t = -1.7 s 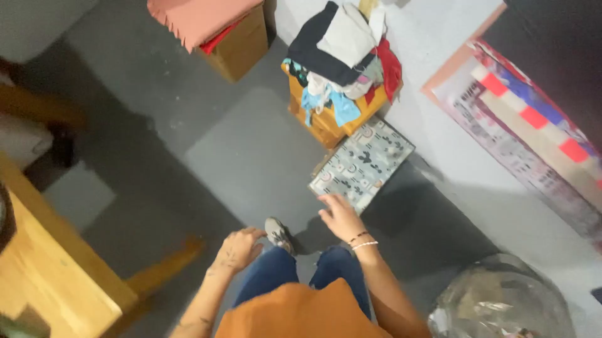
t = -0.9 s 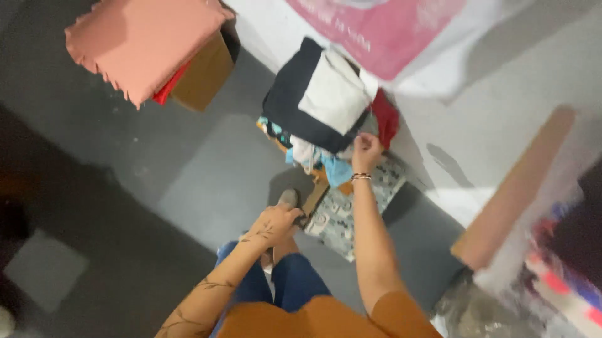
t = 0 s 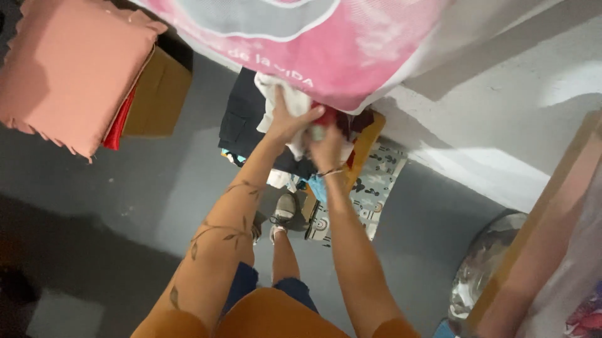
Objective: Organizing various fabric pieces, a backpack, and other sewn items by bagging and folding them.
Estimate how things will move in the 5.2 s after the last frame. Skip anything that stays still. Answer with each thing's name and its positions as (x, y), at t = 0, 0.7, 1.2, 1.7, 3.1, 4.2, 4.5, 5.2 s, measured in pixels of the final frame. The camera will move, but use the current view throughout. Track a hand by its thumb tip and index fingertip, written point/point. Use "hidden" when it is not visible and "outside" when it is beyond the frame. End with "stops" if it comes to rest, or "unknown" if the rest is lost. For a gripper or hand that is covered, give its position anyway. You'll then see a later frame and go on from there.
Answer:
bunch of white, red and floral fabric scraps: (301, 113) (281, 124) (305, 119) (303, 116) hidden hidden hidden hidden
left hand: (328, 109)/(277, 84) (285, 129)/(278, 112) (357, 140)/(311, 93) (213, 180)/(210, 173) outside outside outside outside
right hand: (301, 131)/(316, 117) (318, 150)/(320, 135) (353, 170)/(353, 166) (336, 180)/(334, 174) outside outside outside outside

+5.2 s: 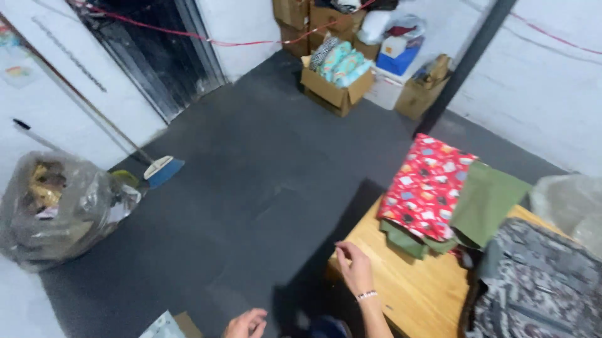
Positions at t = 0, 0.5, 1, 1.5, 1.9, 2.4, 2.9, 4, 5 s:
left hand: (264, 323)/(265, 314) (263, 163)/(266, 163) (268, 45)/(269, 39) outside outside outside outside outside outside
right hand: (339, 250)/(336, 247) (297, 126)/(295, 126) outside outside outside outside outside outside outside

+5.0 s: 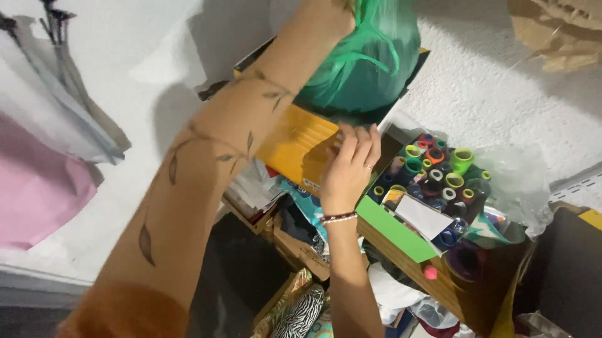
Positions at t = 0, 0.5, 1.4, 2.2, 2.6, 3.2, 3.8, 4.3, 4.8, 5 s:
tall yellow-orange cardboard box: (315, 136) (262, 186) outside hidden hidden hidden hidden hidden hidden hidden
green plastic bag: (362, 56) (301, 85) outside hidden hidden hidden hidden hidden hidden hidden
left hand: (311, 100)/(307, 103) (257, 212)/(261, 208) outside unknown
right hand: (336, 140)/(348, 126) (302, 160)/(303, 187) outside unknown

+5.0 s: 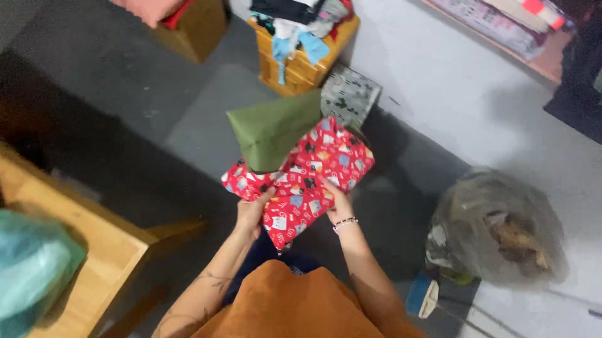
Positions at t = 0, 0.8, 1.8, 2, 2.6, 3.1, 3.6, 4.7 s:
green plastic bag: (33, 277) (33, 277) (33, 277) (33, 277) (4, 263) (39, 253) (39, 265) (46, 292)
red cat-print and olive green fabric bundle: (296, 164) (371, 87) (315, 98) (315, 98) hidden hidden hidden hidden
left hand: (275, 189)/(266, 188) (355, 121)/(343, 124) (235, 167)/(232, 161) (153, 212)/(149, 205) outside outside outside (2, 312)/outside
right hand: (320, 178)/(326, 178) (393, 98)/(398, 104) (270, 106)/(275, 90) (168, 134)/(160, 124) outside outside outside outside

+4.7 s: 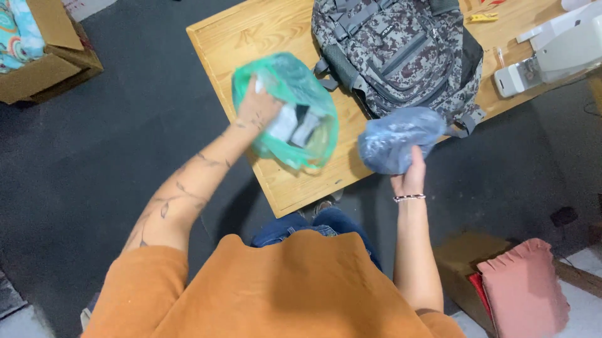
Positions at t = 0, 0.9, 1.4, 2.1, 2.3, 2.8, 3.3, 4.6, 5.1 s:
green plastic bag: (286, 111) (255, 57) (262, 56) (252, 54) (255, 55) (255, 55) (248, 58) (300, 61) (300, 61)
small blue plastic bag: (400, 139) (317, 136) (323, 134) (323, 134) (323, 134) (323, 134) (323, 134) (346, 144) (345, 134)
folded bundle of gray tape: (307, 128) (307, 128) (307, 128) (310, 13) (316, 65) (305, 110) (284, 70) hidden hidden
left hand: (282, 104)/(288, 89) (294, 135)/(307, 111) (310, 120)/(314, 91) (304, 121)/(296, 97) (317, 102)/(295, 77) (299, 137)/(302, 102) (284, 124)/(284, 119) (323, 129)/(319, 127) (344, 141)/(335, 135)
right hand: (410, 140)/(404, 136) (324, 118)/(328, 107) (312, 50)/(320, 37) (359, 7)/(354, 8) (357, 25)/(352, 29) (295, 100)/(299, 104) (275, 76)/(282, 78) (381, 123)/(377, 114) (350, 132)/(343, 121)

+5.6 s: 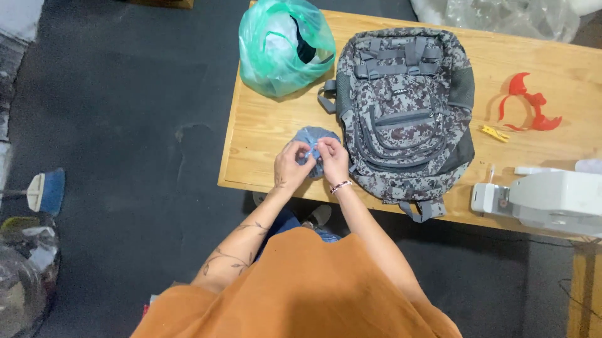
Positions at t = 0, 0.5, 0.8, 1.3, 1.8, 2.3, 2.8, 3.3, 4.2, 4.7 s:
small blue plastic bag: (313, 150) (305, 154) (306, 157) (314, 161) (315, 170) (313, 151) (303, 159) (311, 159) (309, 163) (309, 163)
long gray zipper: hidden hidden hidden hidden hidden hidden (317, 159) (325, 163) (352, 148) (380, 147)
left hand: (312, 156)/(309, 150) (311, 156)/(308, 153) (315, 161)/(310, 156) (304, 160)/(301, 148) (326, 155)/(318, 155) (300, 129)/(304, 133) (285, 164)/(271, 118) (287, 154)/(285, 145) (318, 137)/(313, 138) (329, 152)/(333, 137)
right hand: (320, 142)/(318, 138) (315, 150)/(319, 145) (321, 152)/(325, 148) (328, 158)/(322, 149) (329, 148)/(325, 142) (355, 142)/(345, 139) (322, 178)/(333, 156) (339, 170)/(336, 163) (404, 155)/(407, 154) (418, 196)/(460, 209)

